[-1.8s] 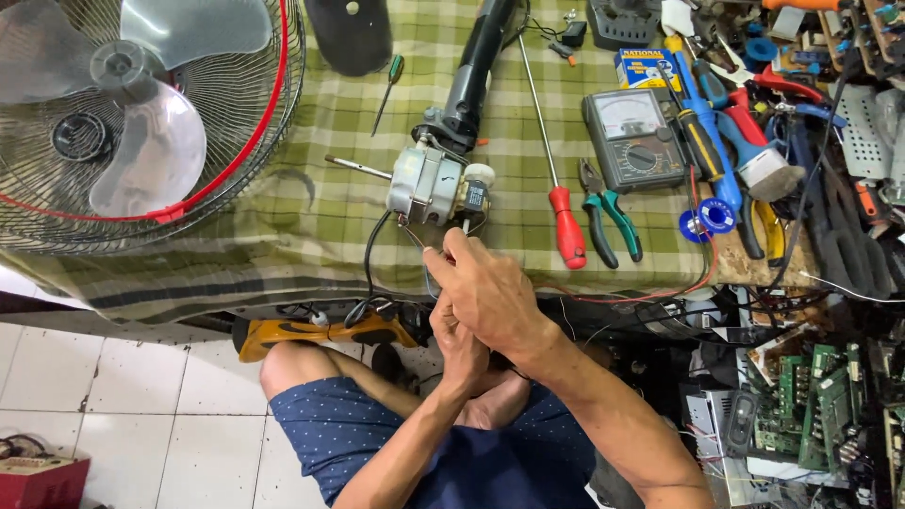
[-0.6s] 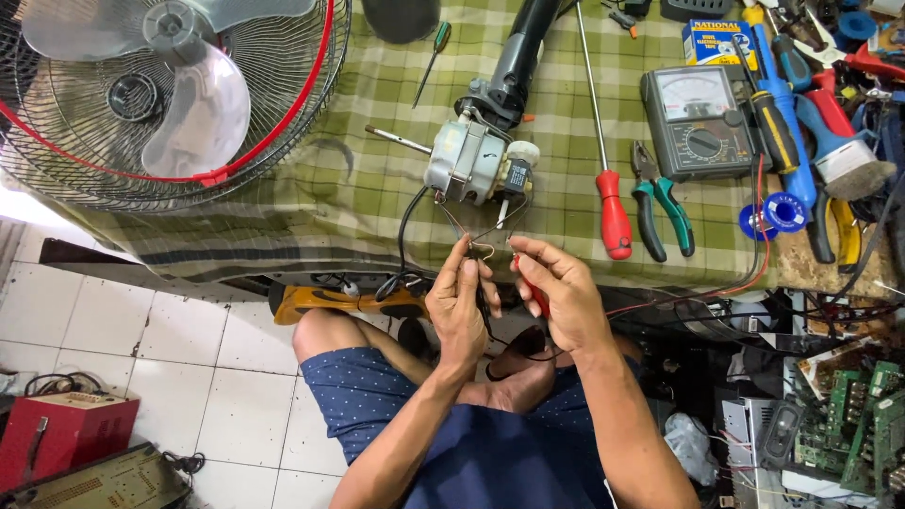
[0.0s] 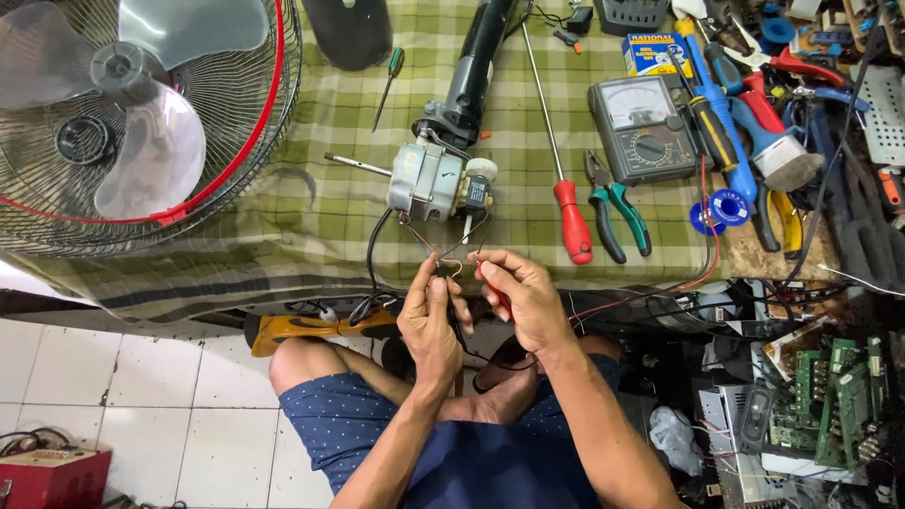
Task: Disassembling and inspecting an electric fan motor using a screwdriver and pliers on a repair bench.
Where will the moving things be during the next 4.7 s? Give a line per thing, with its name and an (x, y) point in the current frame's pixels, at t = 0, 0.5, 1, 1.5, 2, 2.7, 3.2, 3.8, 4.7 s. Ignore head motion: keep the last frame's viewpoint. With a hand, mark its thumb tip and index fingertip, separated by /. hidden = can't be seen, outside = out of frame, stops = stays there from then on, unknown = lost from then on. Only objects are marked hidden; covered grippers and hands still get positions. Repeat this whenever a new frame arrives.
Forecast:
red multimeter probe: (499, 294) (510, 344) (483, 323) (483, 332) (476, 330) (482, 316) (485, 305) (491, 305) (478, 304)
black multimeter probe: (452, 314) (440, 357) (457, 332) (442, 354) (443, 358) (450, 355) (451, 353) (454, 351) (455, 346)
left hand: (437, 283)/(433, 257) (431, 334)/(426, 316) (450, 315)/(460, 292) (439, 333)/(445, 315) (446, 337)/(449, 321) (453, 332)/(459, 319) (457, 328)/(460, 313) (462, 332)/(463, 312) (462, 333)/(462, 310)
right hand: (486, 266)/(474, 257) (489, 301)/(482, 288) (477, 305)/(471, 294) (458, 304)/(447, 294) (458, 299)/(447, 288) (478, 290)/(464, 278) (481, 285)/(469, 273) (487, 284)/(475, 270) (475, 285)/(462, 273)

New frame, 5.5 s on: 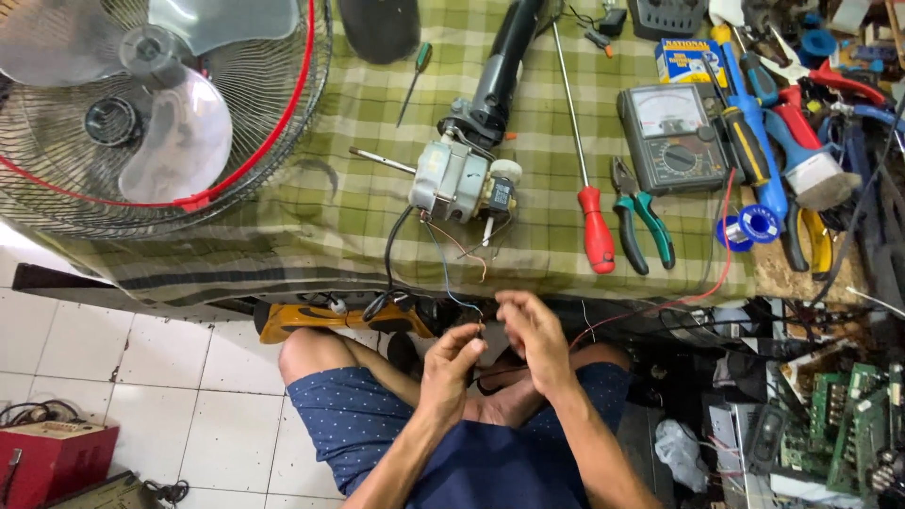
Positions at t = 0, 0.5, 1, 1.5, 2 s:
long red-handled screwdriver: (585, 181) (585, 181) (585, 181) (582, 208) (613, 295)
red multimeter probe: (516, 341) (583, 385) hidden hidden hidden
black multimeter probe: (474, 353) (575, 379) hidden hidden hidden
left hand: (482, 344)/(478, 329) (442, 316)/(447, 320) (476, 204)/(421, 139) (474, 212)/(421, 139) (421, 197)/(390, 133)
right hand: (506, 308)/(496, 299) (571, 394)/(577, 370) (581, 272)/(606, 244) (587, 270)/(590, 242) (625, 361)/(634, 329)

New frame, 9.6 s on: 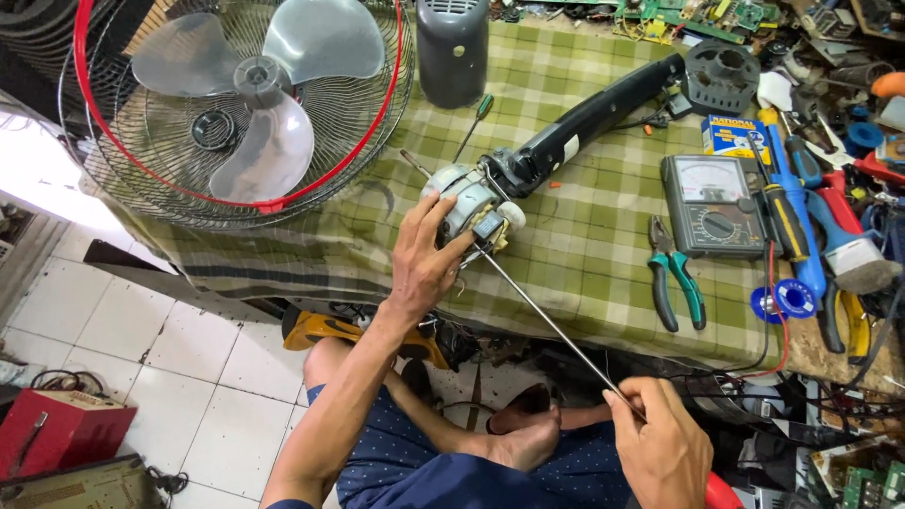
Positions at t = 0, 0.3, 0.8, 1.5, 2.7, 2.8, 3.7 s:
long red-handled screwdriver: (619, 393) (617, 392) (600, 380) (598, 374) (599, 382) (605, 384) (639, 403)
left hand: (464, 237)/(471, 228) (464, 235)/(472, 225) (464, 235)/(472, 224) (464, 237)/(470, 227) (465, 235)/(467, 231) (467, 236)/(469, 232) (497, 219)/(500, 219)
right hand: (609, 395)/(618, 393) (602, 391)/(614, 389) (599, 385)/(603, 384) (590, 372)/(597, 372) (590, 379)/(597, 381) (596, 385)/(602, 384) (635, 421)/(637, 419)

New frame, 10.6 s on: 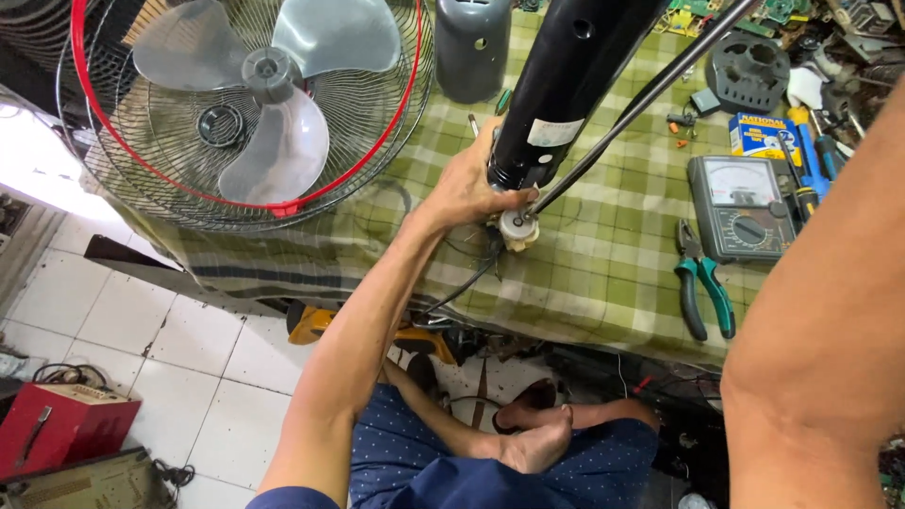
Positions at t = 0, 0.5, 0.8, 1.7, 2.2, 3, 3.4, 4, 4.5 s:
long red-handled screwdriver: hidden hidden hidden (678, 109) (691, 118) (808, 119) (878, 62) hidden hidden

